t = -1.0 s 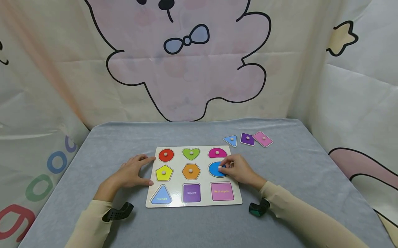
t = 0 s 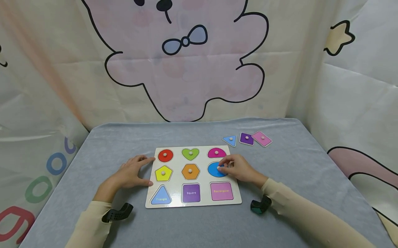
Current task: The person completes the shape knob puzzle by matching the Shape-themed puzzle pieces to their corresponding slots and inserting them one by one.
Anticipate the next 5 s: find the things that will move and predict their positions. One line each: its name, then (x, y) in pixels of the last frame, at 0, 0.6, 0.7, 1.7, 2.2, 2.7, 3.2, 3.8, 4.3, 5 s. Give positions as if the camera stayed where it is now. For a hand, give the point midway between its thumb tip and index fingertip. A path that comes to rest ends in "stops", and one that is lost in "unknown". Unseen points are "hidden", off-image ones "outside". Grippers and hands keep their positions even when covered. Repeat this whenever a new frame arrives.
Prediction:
light blue triangle puzzle piece: (231, 141) (231, 141) (231, 141) (231, 141) (231, 141) (230, 140) (230, 140) (231, 139) (227, 137) (217, 142)
right hand: (222, 170) (229, 162) (231, 160) (235, 142) (234, 140) (235, 139) (235, 140) (235, 137) (231, 136) (221, 142)

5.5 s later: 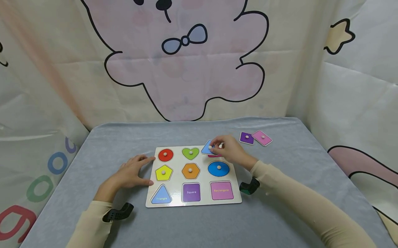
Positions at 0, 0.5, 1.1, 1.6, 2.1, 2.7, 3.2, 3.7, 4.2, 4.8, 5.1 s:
light blue triangle puzzle piece: (209, 148) (199, 159) (187, 168) (181, 176) (173, 181) (165, 189) (160, 195) stops
right hand: (213, 150) (202, 160) (190, 170) (182, 178) (175, 183) (167, 189) (162, 196) (162, 197) (162, 198) (165, 188) (172, 180)

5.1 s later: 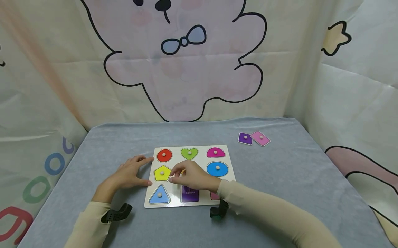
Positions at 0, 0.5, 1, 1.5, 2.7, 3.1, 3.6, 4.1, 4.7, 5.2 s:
right hand: (171, 180) (188, 166) (199, 156) (212, 147) (233, 138) (239, 136) (246, 136) stops

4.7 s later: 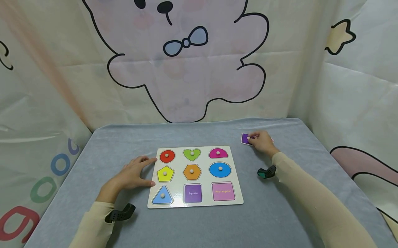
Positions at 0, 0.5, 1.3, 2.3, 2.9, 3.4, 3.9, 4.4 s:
purple square puzzle piece: (248, 139) (247, 138) (240, 138) (229, 141) (222, 148) (217, 152) (211, 160) (205, 166)
right hand: (252, 139) (251, 138) (244, 137) (232, 142) (225, 148) (220, 154) (213, 161) (207, 168)

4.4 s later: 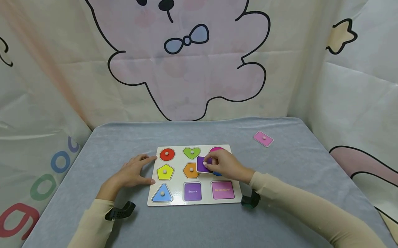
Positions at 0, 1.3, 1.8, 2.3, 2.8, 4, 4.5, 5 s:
purple square puzzle piece: (205, 165) (192, 186) (192, 189) stops
right hand: (207, 166) (194, 187) (192, 191) (193, 192) (192, 192) (209, 162) (218, 153) (228, 148)

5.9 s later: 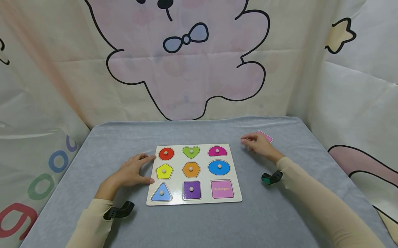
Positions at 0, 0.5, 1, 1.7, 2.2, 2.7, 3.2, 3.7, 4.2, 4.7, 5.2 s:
pink rectangle puzzle piece: (265, 137) hidden hidden (261, 138) (262, 138) (261, 138) (258, 140) (253, 139) (249, 141) (245, 144) (242, 148)
right hand: (244, 141) (252, 138) (259, 135) (267, 137) (267, 138) (267, 138) (263, 139) (258, 138) (254, 141) (249, 145) (245, 148)

